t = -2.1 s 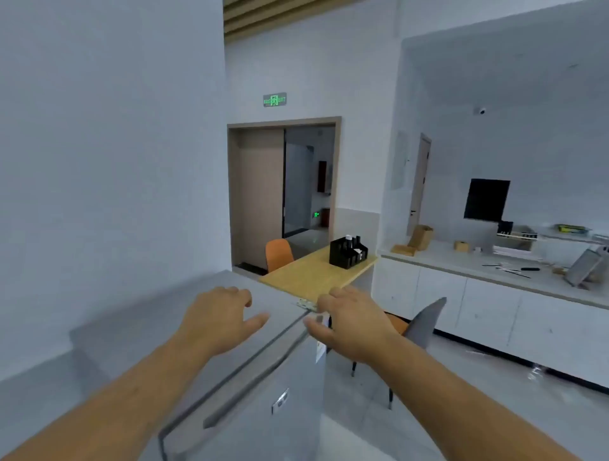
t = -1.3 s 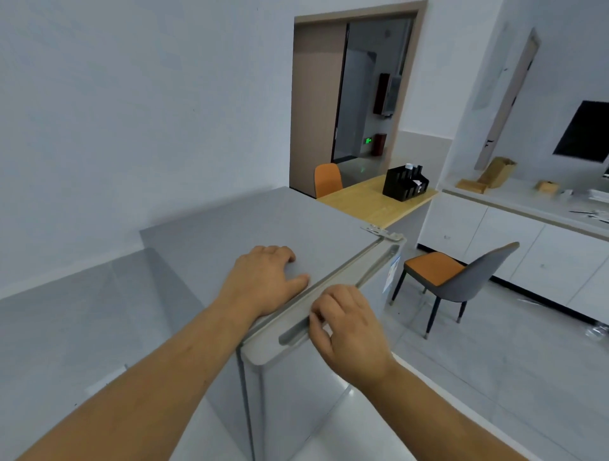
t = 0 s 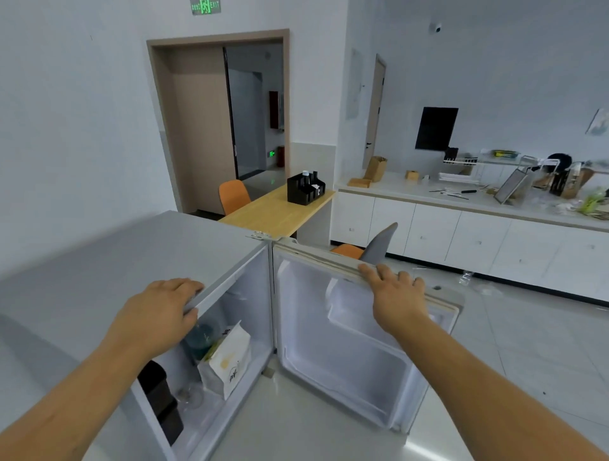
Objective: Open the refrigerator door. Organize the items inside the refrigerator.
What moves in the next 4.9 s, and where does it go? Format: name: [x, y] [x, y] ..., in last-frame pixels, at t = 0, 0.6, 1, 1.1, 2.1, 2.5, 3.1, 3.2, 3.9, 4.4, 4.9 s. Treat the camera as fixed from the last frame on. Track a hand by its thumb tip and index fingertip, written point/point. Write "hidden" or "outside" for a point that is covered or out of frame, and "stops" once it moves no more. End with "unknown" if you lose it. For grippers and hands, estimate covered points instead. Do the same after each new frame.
grey mini refrigerator door: [354, 337] [355, 314] stops
white carton with yellow label: [226, 361] [226, 361] [225, 348] [225, 349] [227, 320] stops
clear plastic cup: [201, 336] [201, 336] [201, 336] [201, 336] [201, 336] [210, 330] [226, 374] [226, 374] [226, 361] [227, 362] hidden
clear plastic cup: [189, 396] [189, 396] [189, 396] [189, 396] [189, 396] [189, 396] [189, 396] [189, 396] [212, 389] hidden hidden
left hand: [195, 306]/[200, 284] [242, 375]/[233, 364] [218, 355]/[197, 348] [217, 354]/[197, 346] [210, 359]/[212, 357] [203, 336]/[198, 331] [217, 386]/[214, 386] [209, 389]/[202, 397] [213, 393]/[221, 387] [225, 378]/[222, 373] [149, 383]/[176, 376]
right hand: [386, 297]/[365, 262] [298, 344]/[297, 344] [218, 343]/[228, 350] [212, 340]/[223, 346] [239, 310]/[235, 302] [228, 320]/[219, 318] [242, 375]/[242, 371] [247, 379]/[247, 371] [217, 363]/[227, 347] [220, 369]/[226, 344] [148, 363]/[165, 370]

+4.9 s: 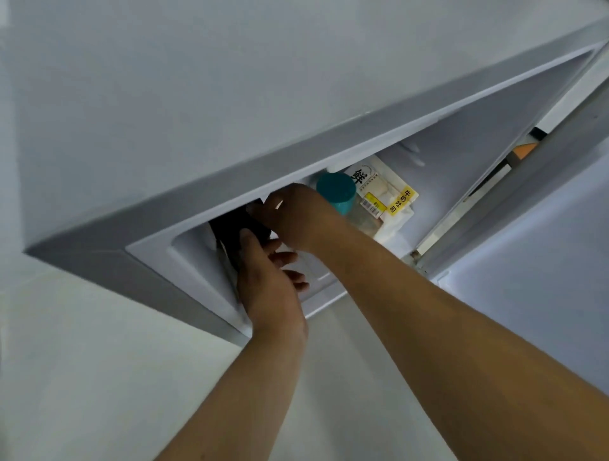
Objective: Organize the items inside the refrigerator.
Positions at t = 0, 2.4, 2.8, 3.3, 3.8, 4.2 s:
clear plastic cup: hidden [388, 252] [372, 247] [431, 333] [458, 408] outside
clear plastic cup: hidden hidden hidden [357, 255] [365, 285] [357, 427]
dark brown lidded container: [240, 231] [305, 240] stops
dark brown lidded container: hidden [308, 241] [274, 252] stops
left hand: [243, 235]/[283, 242] [325, 281]/[300, 272] [363, 293]/[352, 272] [360, 279]/[355, 236] [361, 306]/[362, 264] outside/[365, 375]
right hand: [251, 203]/[273, 221] [377, 251]/[390, 224] [373, 255]/[387, 219] [419, 344]/[446, 310] [441, 422]/[473, 381] outside/[447, 406]

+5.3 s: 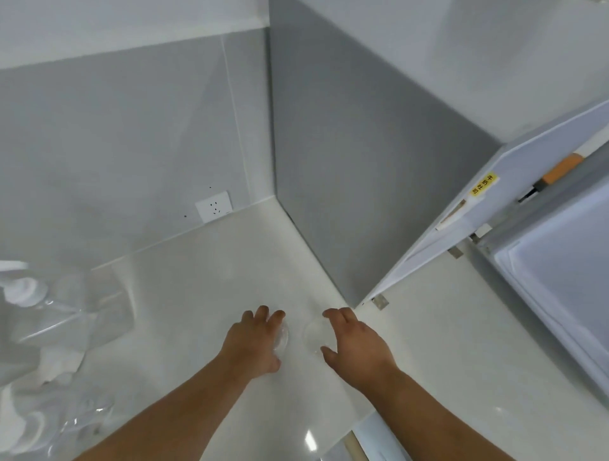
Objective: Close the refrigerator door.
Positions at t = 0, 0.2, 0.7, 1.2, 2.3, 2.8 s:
grey mini refrigerator door: [561, 271] [561, 271] [561, 271] [561, 271] [564, 287] [493, 257]
clear plastic cup: [278, 336] [296, 331] hidden hidden hidden hidden
left hand: [277, 360]/[279, 313] [307, 350]/[296, 306] outside outside outside/[608, 40] outside
right hand: [323, 346]/[326, 313] [340, 344]/[347, 311] outside outside outside outside

